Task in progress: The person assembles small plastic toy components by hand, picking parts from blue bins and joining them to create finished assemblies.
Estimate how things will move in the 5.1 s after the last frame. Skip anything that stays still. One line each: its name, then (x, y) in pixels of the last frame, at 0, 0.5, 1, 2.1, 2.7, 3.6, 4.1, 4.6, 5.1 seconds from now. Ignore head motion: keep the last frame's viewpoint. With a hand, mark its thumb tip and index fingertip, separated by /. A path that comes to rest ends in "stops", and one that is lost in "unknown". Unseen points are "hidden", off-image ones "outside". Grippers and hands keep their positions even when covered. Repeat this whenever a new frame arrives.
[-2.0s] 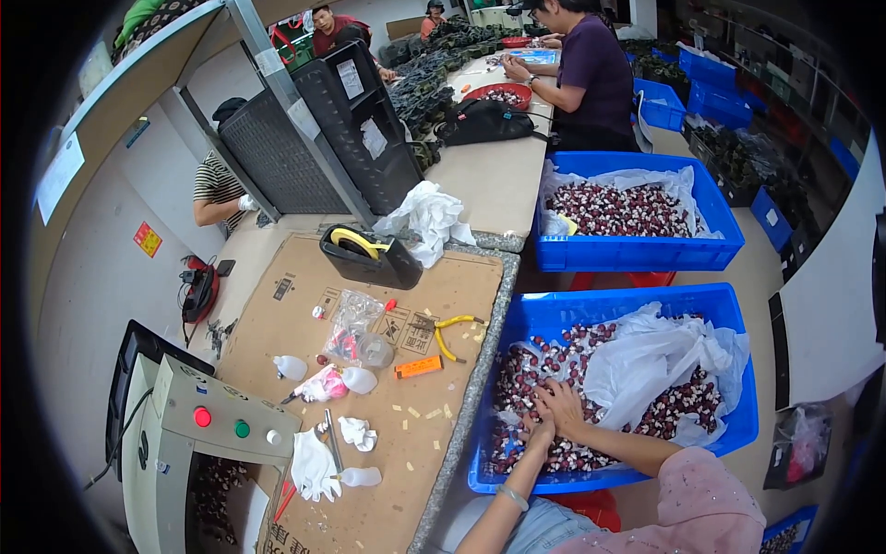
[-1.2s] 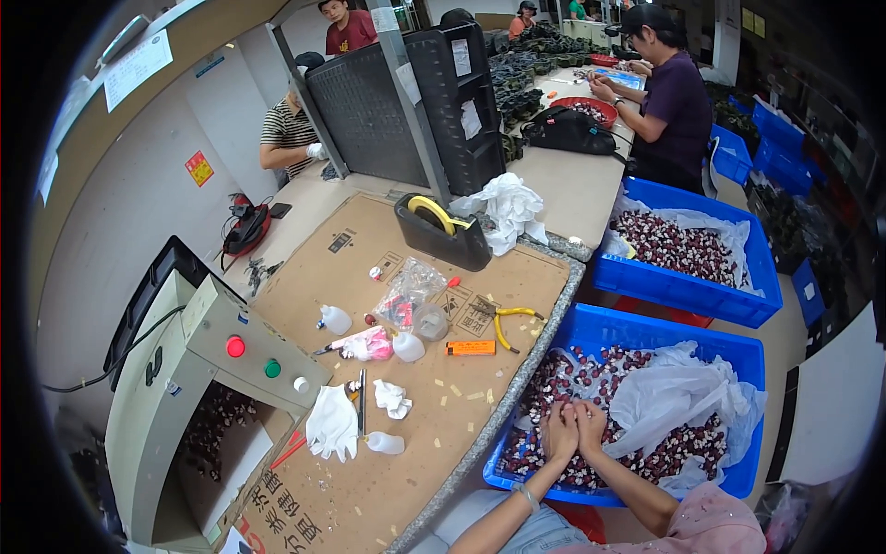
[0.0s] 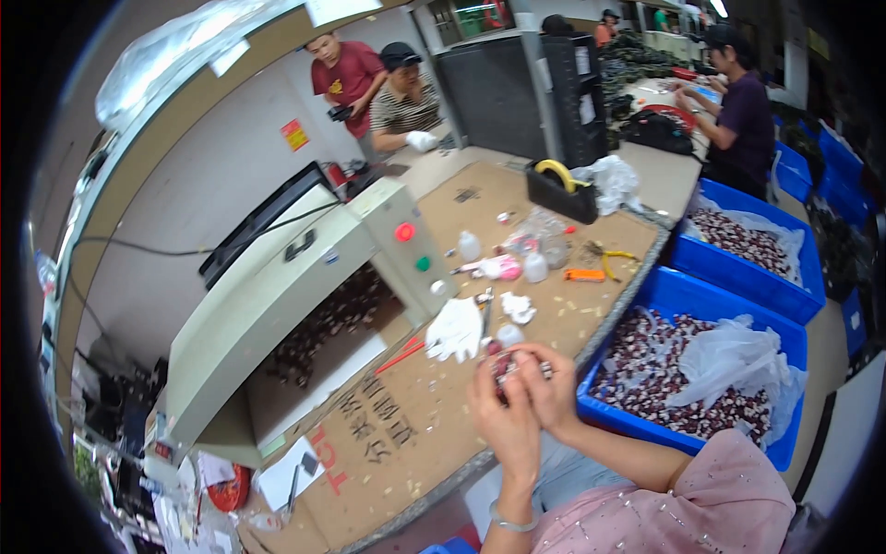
double handful of maroon and white toy figures: (509, 366) (375, 421) (384, 420) stops
left hand: (512, 374)/(500, 361) (373, 423)/(362, 423) (389, 447)/(352, 437) (435, 451)/(374, 448) (415, 450)/(371, 442) (411, 449)/(371, 446) (424, 447)/(377, 446) (439, 440)/(393, 426) (429, 448)/(382, 441)
right hand: (518, 360)/(509, 358) (378, 412)/(378, 405) (478, 424)/(464, 414) (618, 363)/(628, 338) (617, 357)/(627, 337) (623, 334)/(629, 314) (638, 323)/(645, 310) (680, 308)/(680, 311) (716, 287)/(708, 288)

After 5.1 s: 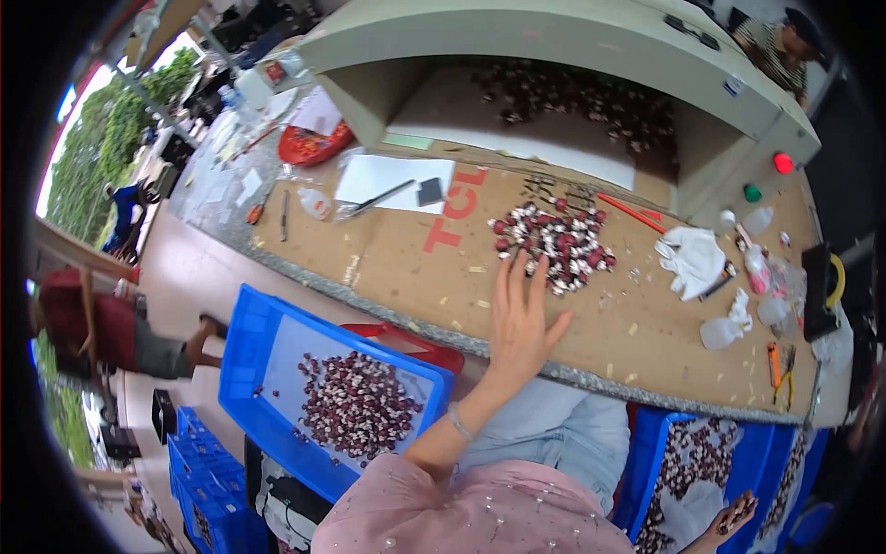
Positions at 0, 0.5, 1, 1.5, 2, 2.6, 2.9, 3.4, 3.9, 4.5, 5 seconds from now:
small handful of maroon and white toy figures: (738, 514) (660, 316) hidden hidden hidden hidden hidden hidden hidden hidden hidden
maroon and white toy figure: hidden hidden hidden (605, 230) (601, 237) (608, 235) (598, 232) (584, 219) (573, 240) (571, 244) hidden
maroon and white toy figure: hidden hidden hidden hidden hidden hidden hidden (625, 254) (620, 246) (605, 237) hidden
left hand: (566, 315)/(544, 262) (554, 310)/(539, 265) (515, 262)/(526, 241) (599, 238)/(605, 206) (594, 239)/(603, 223) (599, 245)/(608, 225) (596, 241)/(605, 222) (577, 217)/(594, 206) (607, 246)/(607, 224) (598, 247)/(612, 232) (590, 225)/(603, 226)
right hand: (759, 494)/(759, 486) (667, 269)/(656, 282) (612, 240)/(602, 228) (630, 239)/(621, 224) (619, 244)/(613, 238) (621, 244)/(625, 230) (630, 244)/(633, 225) (634, 264)/(637, 245) (623, 262)/(628, 238) (645, 282)/(652, 259) (630, 251)/(639, 234)

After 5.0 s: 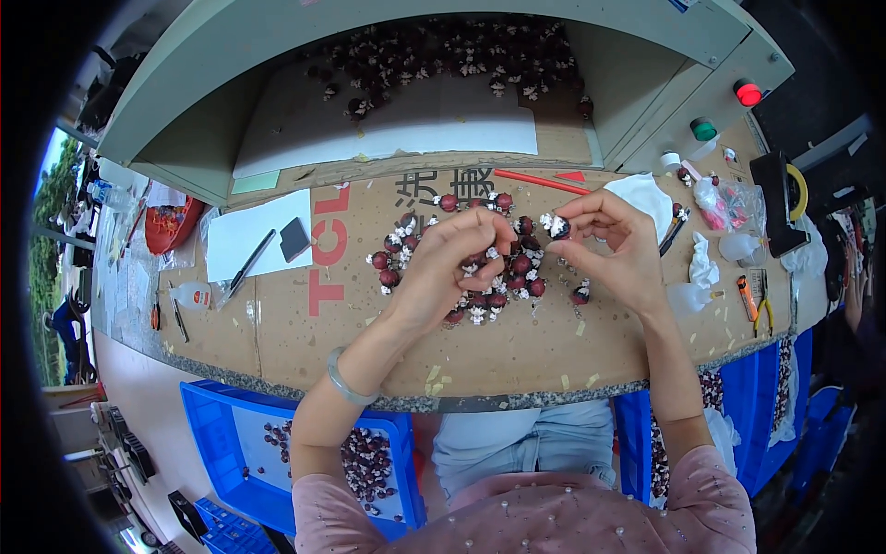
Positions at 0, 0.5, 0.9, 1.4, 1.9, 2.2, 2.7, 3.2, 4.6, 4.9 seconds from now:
maroon and white toy figure: (555, 226) (525, 258) (526, 256) (517, 244) (508, 243) (507, 241) hidden hidden hidden hidden
maroon and white toy figure: (580, 294) (580, 294) (580, 294) (583, 282) (585, 212) (573, 210) (558, 241) (543, 266) hidden hidden
left hand: (490, 231)/(509, 222) (514, 235)/(525, 228) (523, 262)/(528, 248) (512, 249)/(518, 235) (518, 257)/(506, 229) (508, 256)/(498, 231) (485, 225)/(498, 246) (536, 275)/(543, 256) (523, 264)/(517, 243) (533, 286)/(522, 246)
right hand: (555, 244)/(561, 216) (549, 263)/(523, 235) (564, 256)/(574, 207) (576, 311)/(588, 279) (594, 218)/(586, 199) (577, 222)/(570, 195) (544, 258)/(560, 229) (533, 277)/(553, 254) (549, 267)/(545, 232) (547, 271)/(531, 243)

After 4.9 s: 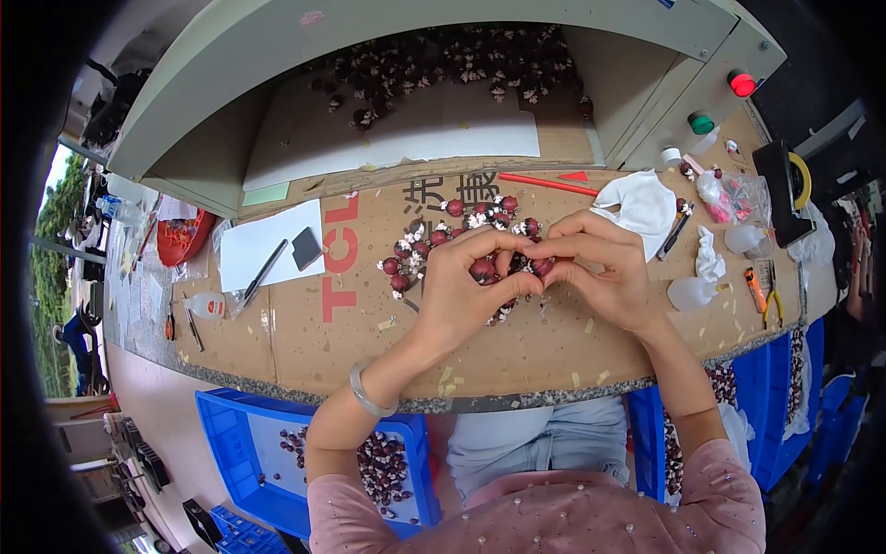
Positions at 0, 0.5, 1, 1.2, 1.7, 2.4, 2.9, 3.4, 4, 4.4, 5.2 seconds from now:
maroon and white toy figure: (543, 265) (536, 260) (515, 236) (510, 235) (473, 254) hidden hidden hidden hidden hidden hidden
maroon and white toy figure: hidden hidden hidden hidden hidden (542, 268) (544, 239) (529, 248) hidden hidden hidden
maroon and white toy figure: hidden hidden hidden hidden hidden hidden hidden hidden (548, 254) (560, 237) (538, 269)
left hand: (539, 286)/(527, 247) (538, 281)/(517, 262) (498, 228)/(512, 253) (495, 229)/(523, 243) (460, 204)/(485, 230) (459, 209)/(479, 239) (527, 274)/(523, 244) (532, 269)/(521, 249) (512, 248)/(516, 213) (469, 215)/(489, 212) (540, 276)/(542, 267)
right hand: (552, 271)/(535, 244) (546, 270)/(536, 238) (550, 284)/(555, 248) (557, 281)/(555, 248) (554, 282)/(550, 261) (551, 279)/(543, 262) (566, 251)/(564, 235) (555, 266)/(556, 255) (554, 271)/(558, 240) (573, 252)/(563, 226) (556, 264)/(551, 243)

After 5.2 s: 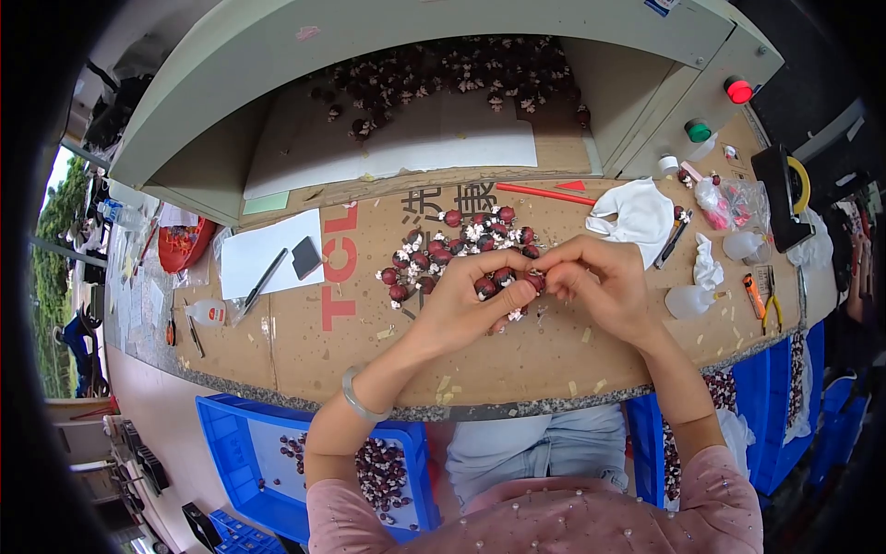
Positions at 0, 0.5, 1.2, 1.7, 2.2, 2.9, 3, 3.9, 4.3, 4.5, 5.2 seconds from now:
maroon and white toy figure: (534, 280) (517, 256) hidden hidden hidden hidden hidden hidden hidden hidden hidden
maroon and white toy figure: hidden hidden (531, 241) (540, 263) (530, 280) (506, 252) (498, 250) hidden hidden hidden hidden
maroon and white toy figure: hidden hidden hidden hidden hidden (547, 238) (548, 239) (540, 262) hidden hidden hidden
left hand: (536, 287)/(538, 278) (508, 256)/(533, 259) (439, 221)/(450, 245) (522, 285)/(506, 246) (532, 293)/(523, 269) (495, 252)/(520, 253) (486, 248)/(516, 248) (530, 284)/(526, 265) (423, 208)/(446, 209) (406, 196)/(432, 197) (320, 455)/(310, 456)
right hand: (552, 275)/(547, 254) (545, 263)/(537, 223) (533, 258)/(528, 233) (547, 273)/(542, 214) (545, 283)/(544, 230) (550, 259)/(547, 230) (549, 257)/(546, 225) (548, 279)/(541, 240) (543, 279)/(535, 248) (535, 273)/(526, 247) (550, 250)/(528, 226)

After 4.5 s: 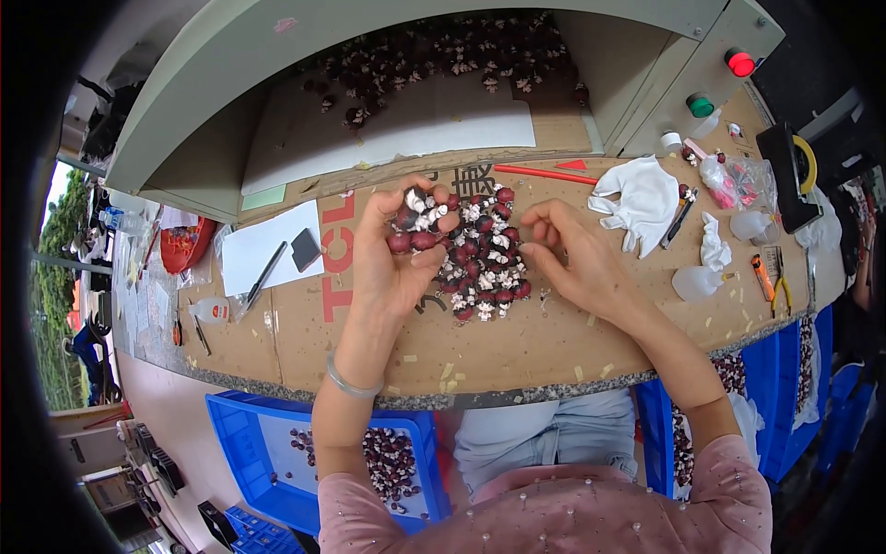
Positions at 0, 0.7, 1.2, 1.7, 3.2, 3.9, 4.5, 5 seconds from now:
maroon and white toy figure: hidden (538, 224) (515, 381) (487, 370) (508, 340) hidden hidden hidden
left hand: (397, 182)/(423, 181) (328, 447)/(319, 448) (497, 410)/(478, 382) (486, 381)/(485, 347) (489, 360)/(486, 333) (465, 335)/(459, 305) (447, 282)/(440, 255) (445, 255)/(425, 224)
right hand: (535, 256)/(525, 229) (549, 231)/(526, 207) (524, 374)/(500, 373) (539, 294)/(521, 271) (512, 356)/(511, 323) (491, 339)/(491, 319) (512, 341)/(486, 320) (509, 315)/(477, 290)

